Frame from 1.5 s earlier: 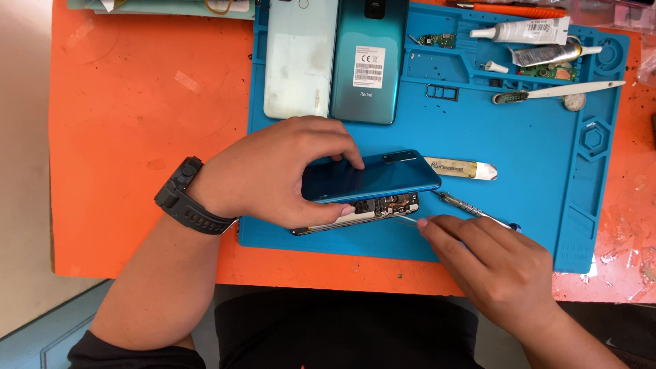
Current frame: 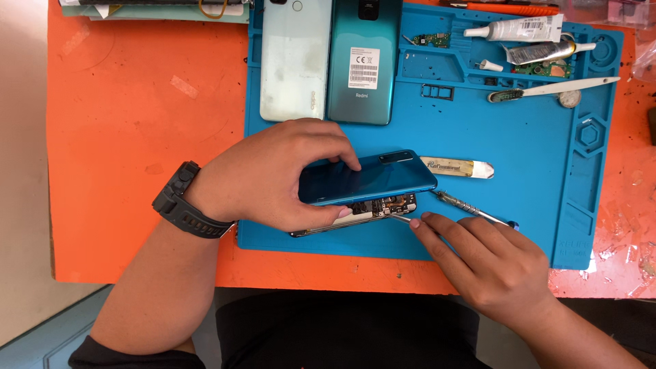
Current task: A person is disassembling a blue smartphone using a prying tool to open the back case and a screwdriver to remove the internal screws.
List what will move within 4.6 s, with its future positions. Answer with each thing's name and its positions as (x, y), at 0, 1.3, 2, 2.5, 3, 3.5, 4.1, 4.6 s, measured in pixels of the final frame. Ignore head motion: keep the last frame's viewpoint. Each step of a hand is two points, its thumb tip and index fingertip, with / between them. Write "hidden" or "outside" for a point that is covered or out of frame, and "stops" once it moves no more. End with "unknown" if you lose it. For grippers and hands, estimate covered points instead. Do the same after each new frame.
metal tweezers: (422, 224) (418, 215) (416, 216) (418, 229) (416, 230) (413, 233) (468, 171) (511, 123)
small metal bracket: hidden hidden (390, 225) (390, 225) (388, 225) (389, 227) (421, 165) (447, 113)
right hand: (432, 233)/(417, 220) (419, 228)/(417, 220) (421, 229)/(419, 221) (432, 240)/(422, 229) (425, 243)/(422, 234) (426, 241)/(417, 233) (498, 205)/(508, 198) (502, 125)/(504, 112)

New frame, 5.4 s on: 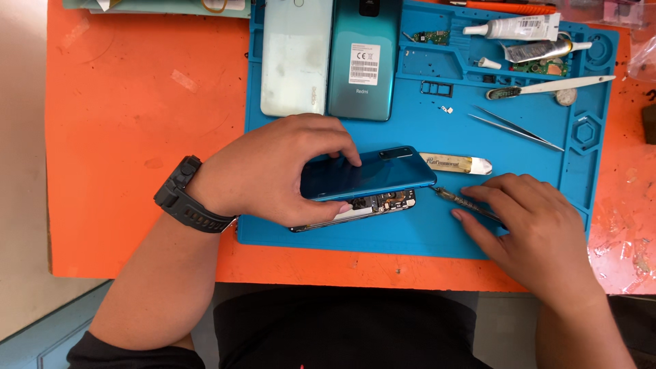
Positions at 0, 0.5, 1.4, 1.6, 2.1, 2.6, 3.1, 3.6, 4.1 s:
left hand: (346, 212)/(361, 167) (345, 213)/(360, 168) (348, 215)/(359, 170) (348, 215)/(359, 170) (343, 206)/(357, 166) (342, 199)/(352, 168) stops
right hand: (456, 213)/(467, 193) (428, 261)/(394, 217) (413, 251)/(382, 205) (420, 238)/(385, 210) (409, 261)/(396, 217) (401, 264)/(379, 226) (401, 264)/(381, 220) (397, 262)/(373, 226) (398, 262)/(379, 222)

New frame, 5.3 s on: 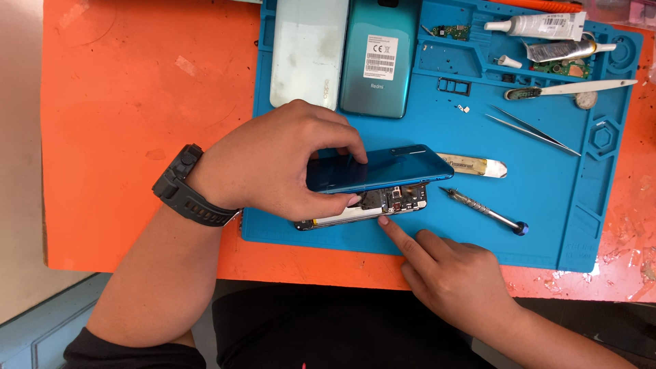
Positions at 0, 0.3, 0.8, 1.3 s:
blue phone back cover: (378, 169) (378, 169) (376, 167) (374, 149)
left hand: (354, 201)/(367, 167) (353, 201)/(366, 167) (352, 197)/(365, 164) (347, 174)/(362, 150)
right hand: (405, 260)/(386, 221) (413, 253)/(394, 218) (414, 249)/(395, 214) (455, 143)/(462, 106)

